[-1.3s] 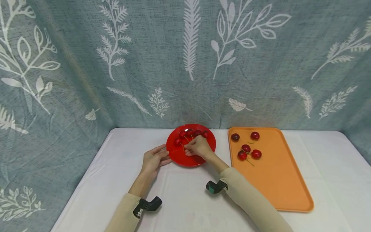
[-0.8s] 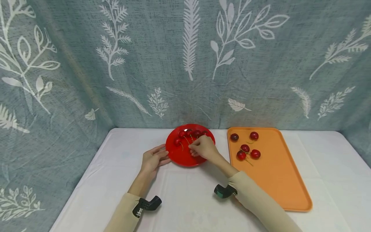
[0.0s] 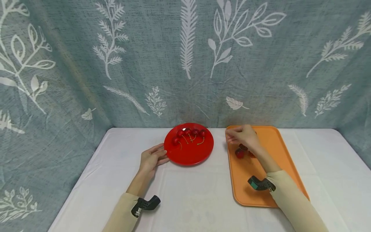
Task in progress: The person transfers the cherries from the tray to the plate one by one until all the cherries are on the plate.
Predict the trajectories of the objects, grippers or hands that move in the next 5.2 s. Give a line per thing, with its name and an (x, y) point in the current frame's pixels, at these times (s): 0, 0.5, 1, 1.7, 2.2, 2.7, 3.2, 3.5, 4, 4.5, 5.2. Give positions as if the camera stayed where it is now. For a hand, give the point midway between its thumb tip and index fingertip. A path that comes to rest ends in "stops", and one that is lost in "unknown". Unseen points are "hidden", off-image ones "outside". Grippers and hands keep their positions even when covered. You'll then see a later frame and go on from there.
red cherry with stem: (252, 134) (252, 134) (252, 134) (247, 128) (233, 127) (202, 132) (184, 138) stops
right hand: (219, 133) (244, 135) (242, 139) (241, 133) (228, 132) (200, 136) (181, 142) (179, 143) (181, 143) (187, 134) (221, 140)

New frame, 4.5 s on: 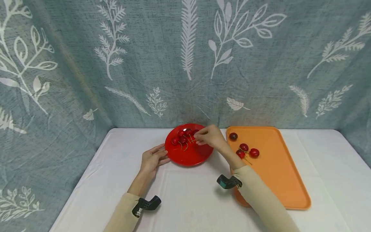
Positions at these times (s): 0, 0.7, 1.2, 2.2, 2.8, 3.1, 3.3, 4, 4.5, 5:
red cherry with stem: (241, 154) (241, 154) (241, 154) (237, 156) (238, 151) (235, 147) (231, 148) (201, 144) (194, 141) (192, 139)
right hand: (187, 135) (221, 141) (238, 156) (233, 159) (234, 156) (231, 153) (227, 154) (199, 145) (189, 145) (186, 144)

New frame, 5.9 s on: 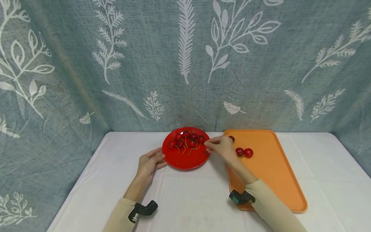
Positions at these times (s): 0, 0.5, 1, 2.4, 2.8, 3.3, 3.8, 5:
red cherry with stem: (248, 153) (248, 151) (248, 149) (241, 137) (220, 139) (200, 145) (197, 145) (197, 146)
right hand: (198, 142) (230, 149) (236, 154) (232, 146) (213, 147) (197, 150) (193, 148) (211, 145)

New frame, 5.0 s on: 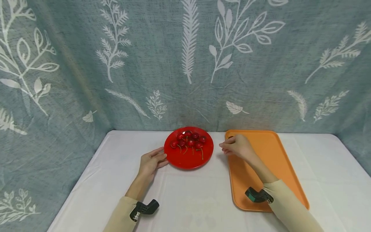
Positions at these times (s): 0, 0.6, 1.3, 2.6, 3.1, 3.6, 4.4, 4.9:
red cherry with stem: (241, 151) (241, 151) (240, 151) (208, 145) (204, 147) stops
right hand: (213, 145) (234, 152) (230, 158) (204, 148) (199, 149) (201, 147) (224, 135) (222, 139)

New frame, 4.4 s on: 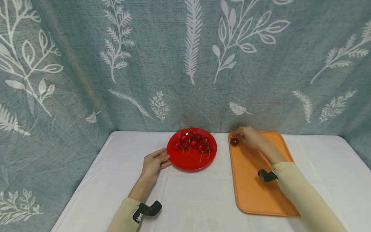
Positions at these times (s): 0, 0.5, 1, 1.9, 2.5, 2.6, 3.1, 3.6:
dark red cherry: (234, 142) (235, 146) (235, 148) (225, 139) (202, 143) (197, 146) (193, 150) (193, 151)
right hand: (227, 136) (225, 140) (226, 144) (225, 142) (201, 145) (197, 149) (192, 151) unknown

